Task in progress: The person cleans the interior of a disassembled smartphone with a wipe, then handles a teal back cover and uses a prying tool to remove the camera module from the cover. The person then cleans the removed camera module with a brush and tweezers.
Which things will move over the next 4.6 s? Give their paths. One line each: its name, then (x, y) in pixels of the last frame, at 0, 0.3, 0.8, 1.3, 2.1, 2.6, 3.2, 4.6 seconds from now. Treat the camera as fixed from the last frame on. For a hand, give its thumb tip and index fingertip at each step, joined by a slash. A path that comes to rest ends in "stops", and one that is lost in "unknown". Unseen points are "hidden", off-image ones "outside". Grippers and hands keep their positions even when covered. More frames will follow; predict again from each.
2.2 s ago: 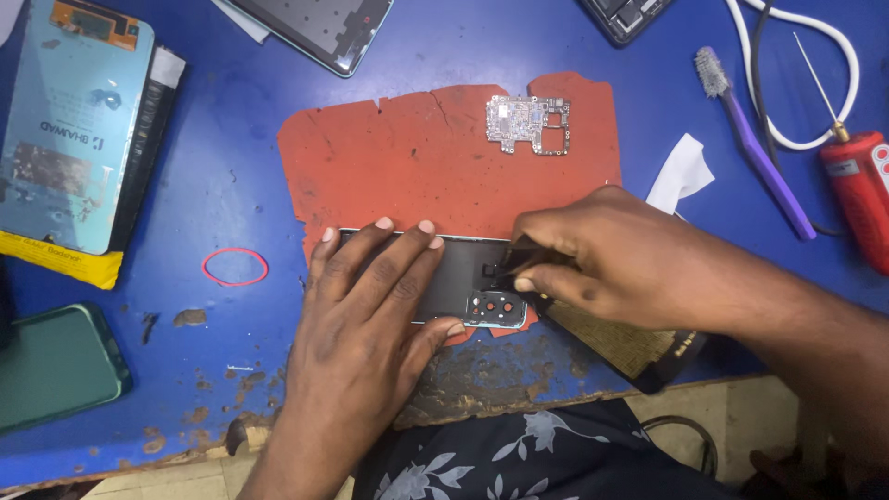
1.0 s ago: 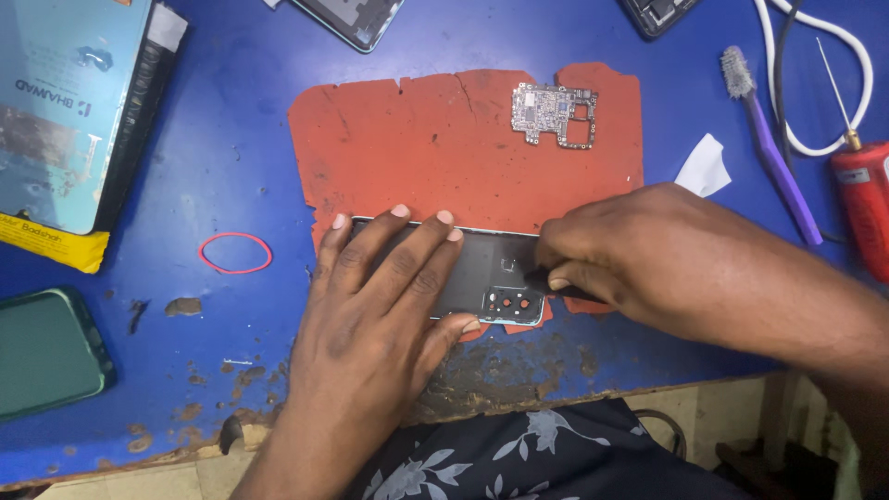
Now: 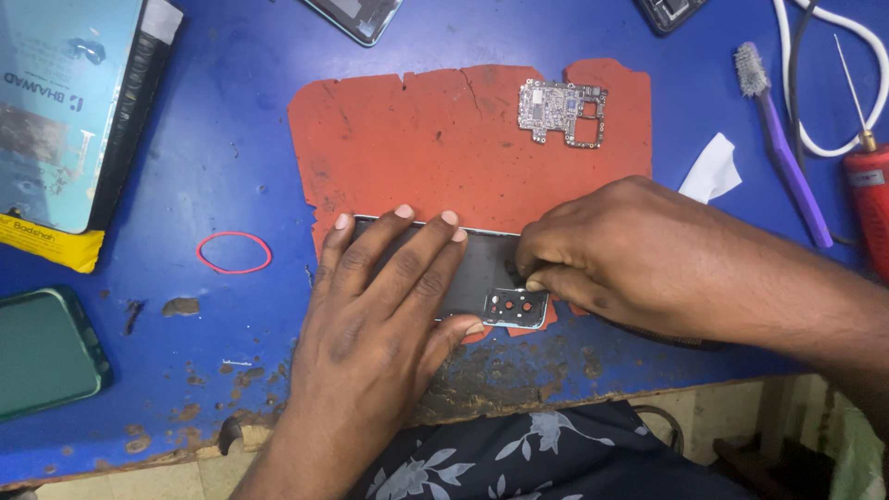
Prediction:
black and gold prying card: (653, 335) (657, 335) (649, 333) hidden hidden hidden hidden (602, 398)
right hand: (547, 291)/(534, 278) (539, 291)/(532, 277) (527, 289)/(518, 270) (529, 296)/(520, 270) (493, 297)/(489, 272) (531, 288)/(520, 275) (576, 281)/(552, 270) (569, 307)/(567, 298)

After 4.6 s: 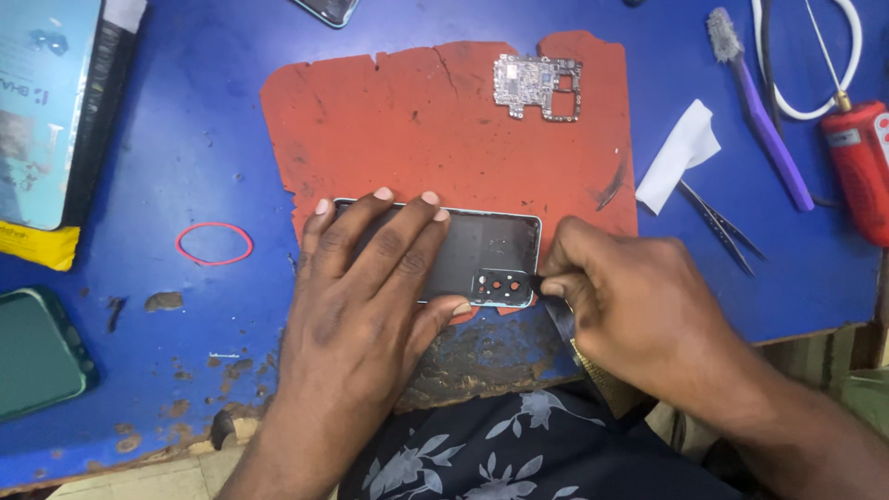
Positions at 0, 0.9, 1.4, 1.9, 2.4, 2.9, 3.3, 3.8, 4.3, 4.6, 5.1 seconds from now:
teal phone back cover with black inner lining: (444, 257) (446, 258) (446, 258) (444, 256) (444, 253) (448, 269) (450, 289) (458, 285) (463, 253) (457, 255) (447, 254)
small teal camera lens module: (503, 286) (504, 288) (503, 286) (503, 285) (502, 283) (515, 294) (517, 302) (519, 296) (514, 275) (501, 277) (493, 281)
black and gold prying card: (594, 364) (589, 373) (593, 354) (593, 356) (596, 362) (583, 336) hidden hidden hidden (726, 246) (676, 217)
left hand: (467, 310)/(438, 219) (466, 309)/(441, 220) (460, 307)/(436, 218) (463, 308)/(439, 216) (466, 307)/(438, 217) (460, 313)/(480, 262) (447, 313)/(471, 320) (471, 322)/(481, 303) (469, 299)/(474, 240) (466, 301)/(467, 235) (464, 301)/(462, 226)
right hand: (558, 277)/(556, 268) (558, 294)/(553, 289) (564, 279)/(570, 275) (547, 270)/(550, 263) (543, 281)/(547, 274) (571, 300)/(577, 290) (584, 315)/(583, 311) (585, 308)/(582, 302) (570, 263)/(566, 254) (554, 259)/(529, 256) (526, 242)/(505, 245)

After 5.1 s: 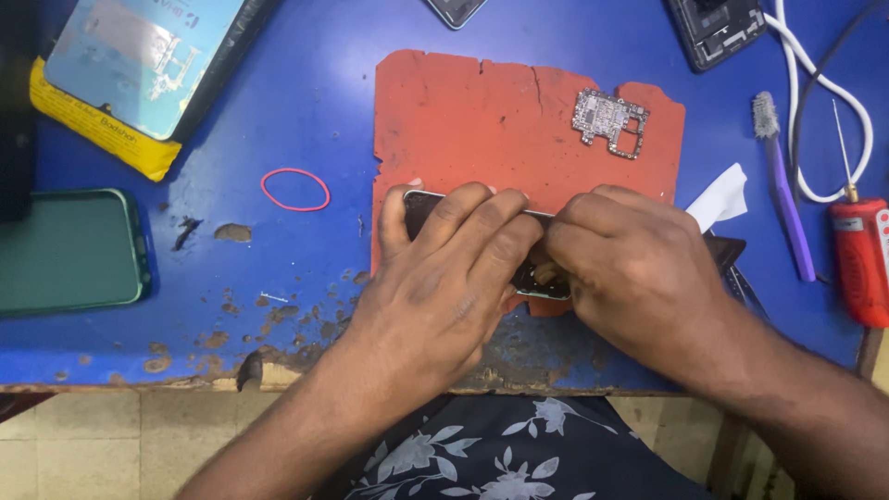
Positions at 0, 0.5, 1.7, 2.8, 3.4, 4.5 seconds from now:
teal phone back cover with black inner lining: (507, 247) (500, 246) (542, 235) (526, 257) stops
small teal camera lens module: (545, 279) (547, 282) (509, 304) (488, 288) (488, 298) (474, 318)
black and gold prying card: (720, 253) hidden (604, 322) (535, 257) (622, 195) (561, 289)
left hand: (509, 295)/(530, 222) (502, 296)/(493, 195) (546, 330)/(496, 221) (525, 336)/(478, 244) (521, 336)/(475, 252) (483, 334)/(470, 297)
right hand: (574, 253)/(557, 251) (591, 283)/(556, 250) (565, 259)/(554, 242) (526, 242)/(509, 240) (506, 262)/(500, 261) (590, 275)/(565, 243)

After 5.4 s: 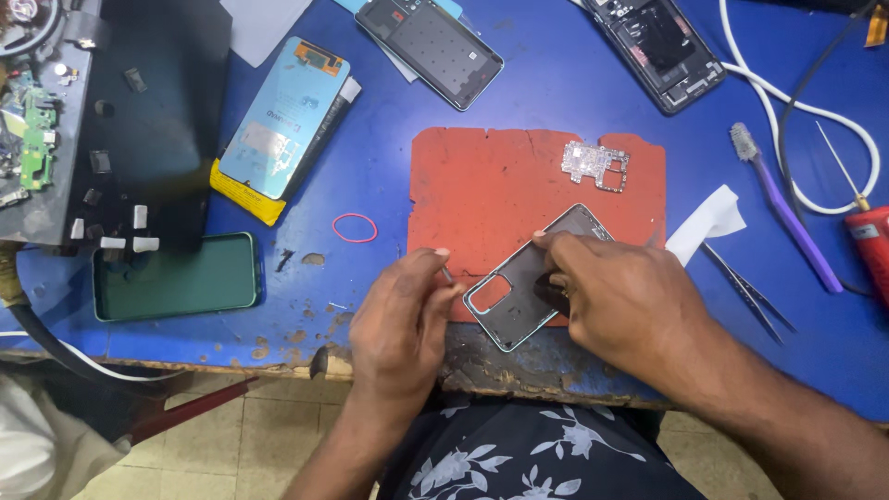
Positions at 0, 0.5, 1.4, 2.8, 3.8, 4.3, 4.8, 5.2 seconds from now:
teal phone back cover with black inner lining: (531, 278) (535, 277) (533, 277) (555, 288) (755, 106) (778, 119) stops
small teal camera lens module: (449, 276) (438, 286) (419, 303) (388, 307) (458, 291) (489, 284) (452, 279) (464, 270)
black and gold prying card: (551, 290) (554, 293) (551, 293) (706, 325) (706, 298) stops
white wipe: (706, 222) (706, 222) (706, 222) (706, 222) (706, 222) (689, 225) (633, 320) (596, 313)
left hand: (451, 283)/(436, 252) (417, 295)/(440, 240) (436, 315)/(424, 238) (341, 312)/(386, 276) unknown
right hand: (576, 285)/(553, 254) (579, 284)/(557, 260) (573, 281)/(544, 248) (641, 264)/(646, 247) (729, 141)/(782, 93) (708, 235)/(713, 217) (629, 306)/(639, 306) (578, 323)/(595, 306)

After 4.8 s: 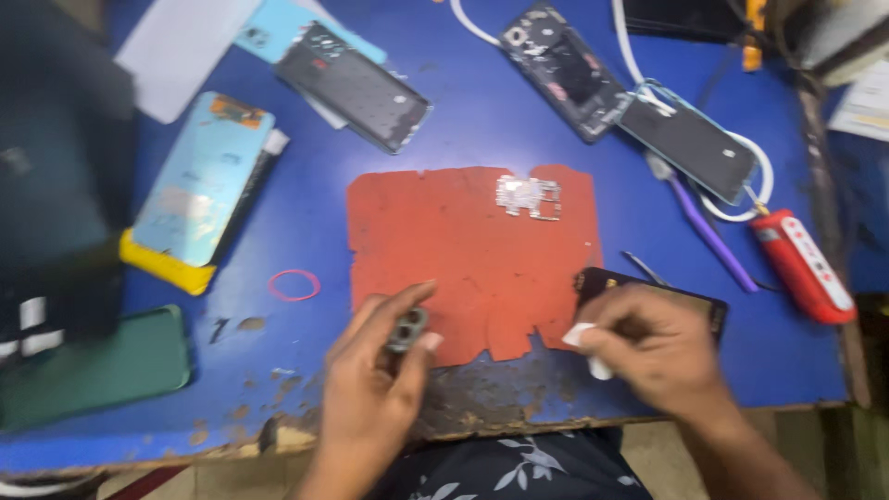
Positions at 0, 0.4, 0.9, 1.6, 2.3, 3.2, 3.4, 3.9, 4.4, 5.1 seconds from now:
small teal camera lens module: (407, 331) (417, 320) (431, 306) (427, 295) (426, 298) (428, 306) (424, 306) (417, 305) (409, 312) (422, 305)
white wipe: (586, 344) (554, 341) (541, 330) stops
purple toothbrush: (703, 225) (703, 225) (673, 199) (504, 289) (538, 267) (500, 339) (452, 332) (431, 318) (426, 308) (444, 332)
left hand: (430, 339)/(429, 285) (449, 339)/(470, 295) (411, 327)/(407, 299) (420, 359)/(421, 308) (417, 362)/(421, 309) (424, 327)/(406, 313) (416, 327)/(405, 308) (409, 325)/(402, 310) (411, 326)/(404, 311) (413, 325)/(409, 303)
right hand: (581, 333)/(589, 332) (536, 356)/(549, 338) (671, 219)/(682, 198) (478, 319)/(462, 290) (542, 279)/(530, 258) (507, 369)/(458, 312) (480, 392)/(446, 320) (447, 392)/(431, 316) (445, 379)/(427, 306) (464, 392)/(447, 312)

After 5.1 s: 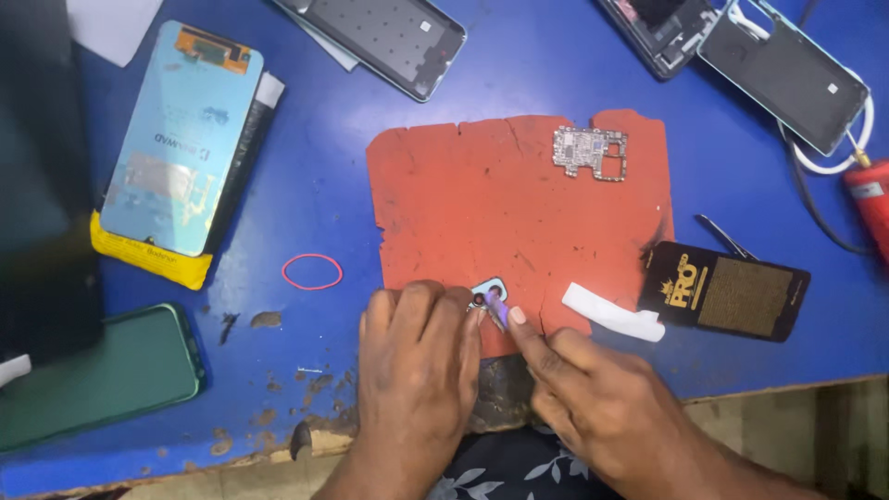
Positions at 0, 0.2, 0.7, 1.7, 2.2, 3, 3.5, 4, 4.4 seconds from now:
purple toothbrush: (508, 319) (507, 318) (516, 306) (508, 309) (485, 308) (473, 300) (471, 303) (676, 293) (770, 221)
left hand: (476, 316)/(471, 292) (476, 318)/(469, 294) (477, 315)/(470, 290) (476, 319)/(469, 293) (461, 319)/(452, 279) (436, 325)/(436, 271) (442, 319)/(440, 272) (445, 321)/(445, 279) (497, 319)/(472, 300)
right hand: (533, 384)/(515, 300) (529, 379)/(510, 297) (542, 382)/(519, 298) (564, 378)/(524, 309) (563, 385)/(507, 306) (533, 377)/(491, 301) (543, 380)/(500, 305) (679, 339)/(659, 278) (772, 246)/(794, 221)

